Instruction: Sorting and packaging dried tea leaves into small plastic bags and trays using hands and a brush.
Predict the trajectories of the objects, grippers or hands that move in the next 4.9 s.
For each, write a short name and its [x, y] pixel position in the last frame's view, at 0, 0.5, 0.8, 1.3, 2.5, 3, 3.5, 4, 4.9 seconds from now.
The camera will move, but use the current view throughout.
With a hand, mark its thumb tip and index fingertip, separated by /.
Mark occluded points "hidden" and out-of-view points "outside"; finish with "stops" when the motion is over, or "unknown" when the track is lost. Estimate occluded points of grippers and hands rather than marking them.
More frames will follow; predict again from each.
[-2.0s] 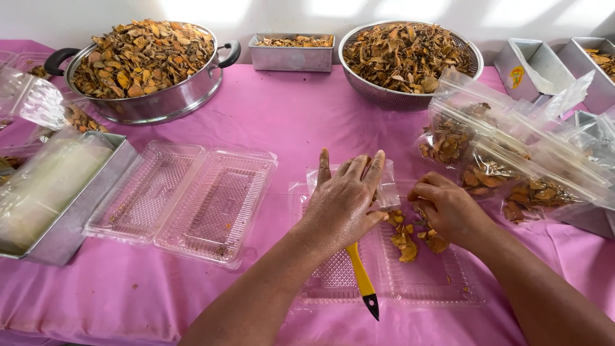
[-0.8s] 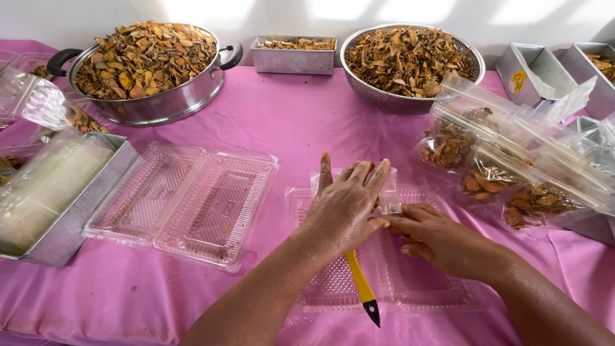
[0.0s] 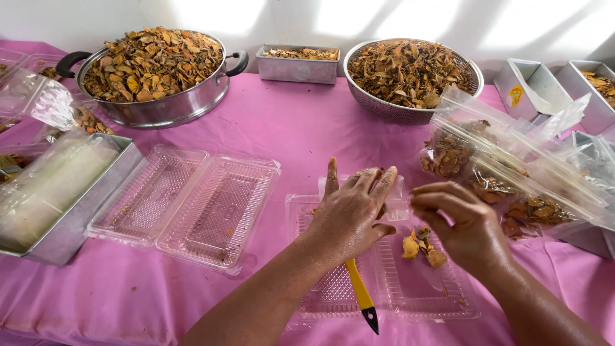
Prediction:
small clear zip bag: [392, 199] [398, 209] [396, 207] [397, 202] [409, 203] [407, 208] [399, 198] [402, 201] [414, 204]
handful of dried leaf pieces: [422, 247] [422, 247] [422, 247] [422, 247] [422, 247] [422, 247] [410, 244] [403, 252] [403, 252]
left hand: [395, 234]/[394, 167] [398, 242]/[402, 181] [408, 234]/[402, 175] [408, 230]/[398, 164] [408, 237]/[407, 166] [403, 237]/[405, 165] [393, 222]/[402, 152] [400, 231]/[407, 156] [417, 240]/[402, 153]
right hand: [417, 213]/[412, 204] [416, 217]/[427, 196] [414, 209]/[408, 195] [415, 224]/[410, 194] [416, 223]/[404, 210] [421, 233]/[407, 221] [428, 255]/[394, 225] [428, 220]/[426, 211] [455, 199]/[448, 187]

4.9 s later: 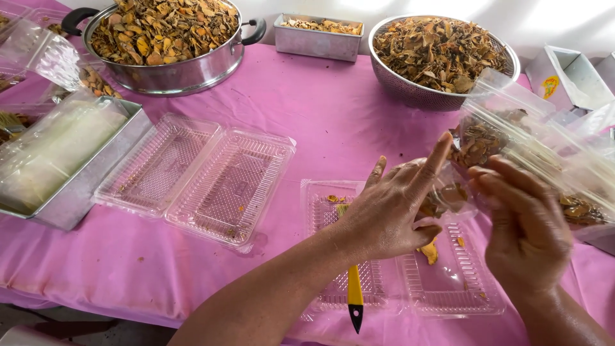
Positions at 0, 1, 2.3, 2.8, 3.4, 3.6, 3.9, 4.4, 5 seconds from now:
small clear zip bag: [444, 195] [434, 173] [440, 193] [440, 181] [436, 176] [436, 176] [436, 176] [439, 180] [441, 185]
left hand: [440, 233]/[439, 138] [435, 211]/[423, 120] [429, 228]/[448, 149] [441, 225]/[426, 129] [438, 213]/[419, 117] [439, 212]/[421, 117] [439, 212]/[419, 117] [439, 216]/[430, 122] [441, 217]/[439, 128]
right hand: [491, 193]/[485, 179] [427, 256]/[409, 240] [460, 197]/[460, 188] [495, 187]/[493, 175] [445, 230]/[442, 233] [437, 227]/[438, 233] [445, 228]/[435, 224] [438, 242]/[438, 252] [434, 232]/[429, 239]

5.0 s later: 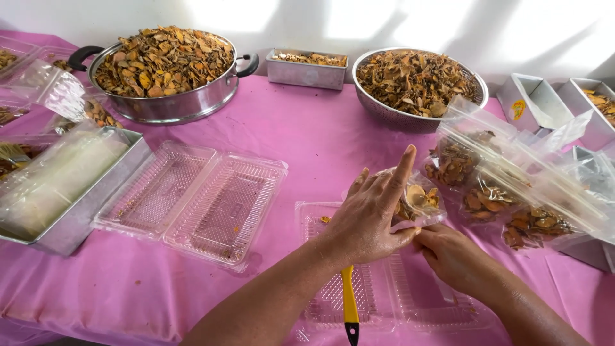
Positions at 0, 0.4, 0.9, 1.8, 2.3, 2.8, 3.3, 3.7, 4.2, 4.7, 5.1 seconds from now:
small clear zip bag: [416, 202] [408, 194] [402, 192] [407, 197] [410, 197] [401, 194] [401, 210] [399, 221] [403, 234] [405, 212] [410, 220]
left hand: [420, 232]/[409, 152] [424, 232]/[371, 126] [420, 228]/[377, 135] [418, 227]/[384, 139] [421, 234]/[387, 141] [416, 223]/[382, 138] [396, 189]/[403, 172] [402, 193]/[405, 186] [417, 214]/[424, 210] [402, 192]/[407, 188] [411, 204]/[414, 192]
right hand: [420, 248]/[416, 255] [428, 254]/[421, 261] [449, 195]/[455, 183] [446, 263]/[446, 267] [452, 190]/[450, 177] [425, 200]/[418, 187] [435, 206]/[430, 183] [435, 223]/[426, 200] [427, 248]/[414, 236] [430, 220]/[436, 220] [440, 216]/[444, 208]

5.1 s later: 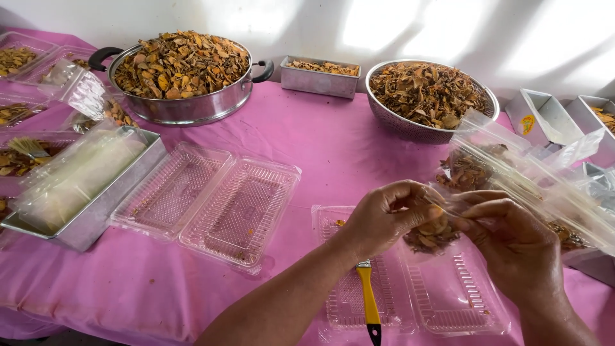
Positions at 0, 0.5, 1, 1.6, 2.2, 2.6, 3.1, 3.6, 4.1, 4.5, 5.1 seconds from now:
small clear zip bag: [430, 229] [439, 235] [438, 238] [430, 225] [428, 225] [421, 216] [426, 223] [435, 218] [450, 254] [451, 251] [490, 200]
bunch of filled zip bags: [516, 180] [516, 180] [516, 180] [516, 180] [516, 180] [516, 180] [516, 180] [516, 180] [510, 188] [508, 182] [529, 189]
left hand: [432, 213]/[433, 201] [441, 221]/[440, 215] [442, 229]/[436, 225] [432, 213]/[432, 209] [424, 202]/[424, 203] [413, 189]/[410, 194] [420, 202]/[419, 202] [424, 205]/[421, 204] [446, 245]/[449, 240] [453, 246]/[456, 240] [488, 207]/[491, 197]
right hand: [460, 225]/[464, 218] [460, 234]/[487, 216] [453, 230]/[452, 223] [455, 219]/[449, 206] [467, 214]/[461, 210] [544, 180]/[548, 167] [465, 225]/[460, 212] [521, 211]/[553, 158] [502, 200]/[521, 167] [494, 194]/[501, 168] [501, 200]/[507, 176]

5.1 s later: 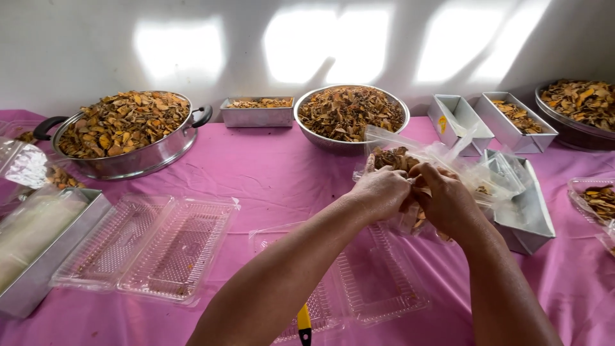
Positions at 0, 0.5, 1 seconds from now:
small clear zip bag: [408, 197] [417, 199] [334, 192]
bunch of filled zip bags: [428, 183] [438, 190] [380, 175]
left hand: [407, 204]/[410, 194] [412, 202]/[412, 196] [350, 171]/[353, 175]
right hand: [413, 195]/[412, 174] [468, 178]/[468, 160] [441, 188]/[458, 150]

